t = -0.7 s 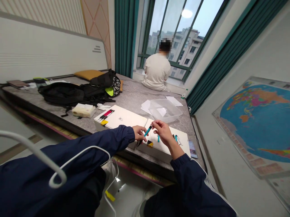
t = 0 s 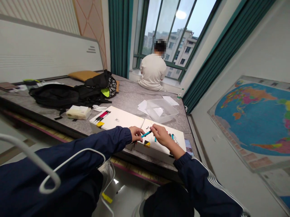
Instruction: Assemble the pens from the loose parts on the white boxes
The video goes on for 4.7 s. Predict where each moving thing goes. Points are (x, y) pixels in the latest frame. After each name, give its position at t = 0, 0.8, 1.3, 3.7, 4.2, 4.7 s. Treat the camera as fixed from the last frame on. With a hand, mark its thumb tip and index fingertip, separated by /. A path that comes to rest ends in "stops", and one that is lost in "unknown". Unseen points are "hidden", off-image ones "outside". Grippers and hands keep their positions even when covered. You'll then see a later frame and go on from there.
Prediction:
teal pen with black grip: (147, 134) (144, 136) (144, 138) (111, 115) (111, 115) (109, 116)
left hand: (143, 141)/(145, 136) (140, 141)/(141, 137) (140, 144)/(141, 140) (108, 118)/(106, 117) (109, 118)/(106, 118) unknown
right hand: (151, 128)/(153, 133) (151, 131)/(153, 142) (150, 132)/(152, 140) (137, 168)/(133, 178) (136, 169)/(132, 179) (132, 171)/(129, 180)

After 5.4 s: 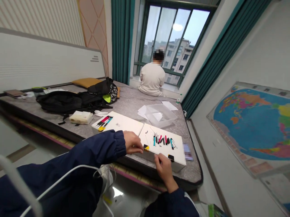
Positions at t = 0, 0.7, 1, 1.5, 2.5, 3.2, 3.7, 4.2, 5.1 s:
left hand: (143, 153)/(142, 152) (129, 133)/(126, 137) (139, 143)/(134, 145) (145, 144)/(145, 141) (147, 148)/(146, 146) (147, 148)/(146, 146) (143, 146)/(143, 145) (145, 144)/(145, 143) (145, 142)/(145, 141)
right hand: (155, 157)/(154, 163) (167, 143)/(164, 145) (164, 144)/(162, 143) (165, 145)/(162, 145) (160, 147)/(160, 148) (163, 145)/(162, 145) (164, 144)/(163, 145) (163, 146)/(162, 144) (160, 144)/(158, 143)

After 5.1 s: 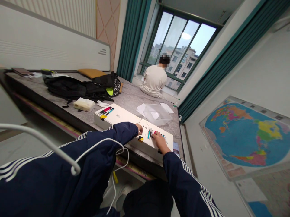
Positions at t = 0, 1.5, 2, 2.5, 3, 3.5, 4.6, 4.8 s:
red pen barrel with black grip: (153, 133) (149, 129) (146, 129) (143, 129) (144, 127) (144, 126) (144, 124) (142, 122)
left hand: (141, 134)/(141, 133) (144, 132)/(145, 128) (143, 133)/(143, 133) (142, 131)/(144, 130) (142, 130)/(144, 129) (142, 130)/(143, 128) (146, 118)/(142, 120) (145, 115)/(140, 117)
right hand: (154, 138)/(152, 137) (154, 127)/(154, 126) (152, 132)/(152, 133) (150, 140)/(150, 140) (151, 139)/(150, 140) (152, 138)/(151, 138) (163, 132)/(162, 130) (165, 129)/(165, 129)

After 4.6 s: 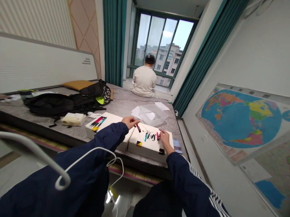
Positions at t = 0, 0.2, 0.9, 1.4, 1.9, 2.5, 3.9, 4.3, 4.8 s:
red pen barrel with black grip: (138, 128) (137, 126) (131, 128) (131, 130) (131, 129) (135, 132) (138, 133) stops
left hand: (140, 121)/(136, 123) (137, 118)/(133, 121) (132, 119)/(132, 124) (134, 126)/(132, 131) (132, 127)/(132, 131) (138, 133)/(137, 134) stops
right hand: (160, 131)/(159, 130) (162, 128)/(162, 128) (155, 133)/(154, 132) (154, 137)/(152, 135) (154, 136)/(152, 135) (137, 135)/(137, 134) (145, 127)/(145, 127) (144, 131)/(145, 128) (143, 128)/(143, 125)

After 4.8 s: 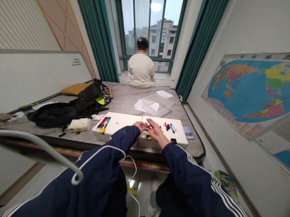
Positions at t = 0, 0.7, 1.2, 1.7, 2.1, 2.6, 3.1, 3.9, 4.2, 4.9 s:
red pen barrel with black grip: (147, 126) (146, 125) (145, 126) (145, 127) (145, 127) (144, 128) (145, 127) (143, 129) (140, 126) (142, 122)
left hand: (148, 129)/(146, 128) (148, 128)/(146, 126) (147, 129)/(144, 127) (145, 130)/(146, 127) (147, 131)/(145, 129) (146, 131)/(146, 129) (146, 132)/(147, 129) (144, 132)/(144, 130) (141, 130)/(142, 126) (146, 127)/(143, 124)
right hand: (150, 122)/(150, 119) (158, 122)/(157, 119) (163, 132)/(163, 131) (161, 131)/(160, 130) (163, 127)/(162, 126) (164, 123)/(160, 121) (162, 122)/(159, 121) (151, 123)/(151, 122) unknown

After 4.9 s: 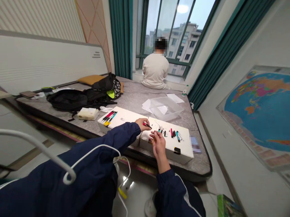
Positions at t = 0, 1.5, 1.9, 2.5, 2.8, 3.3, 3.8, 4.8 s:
red pen barrel with black grip: (147, 125) (156, 135) (156, 134) (155, 137) stops
left hand: (150, 131)/(148, 127) (160, 136)/(158, 134) (161, 138)/(160, 135) (160, 140)/(159, 136) (159, 138)/(156, 136) (158, 139)/(156, 136) (158, 140)/(157, 136) (159, 139)/(155, 140)
right hand: (155, 135)/(155, 133) (164, 143)/(163, 140) (165, 142)/(163, 140) (166, 141)/(160, 145) (164, 141)/(159, 143) (162, 142)/(160, 140) (165, 142)/(161, 142) (163, 143)/(159, 146)

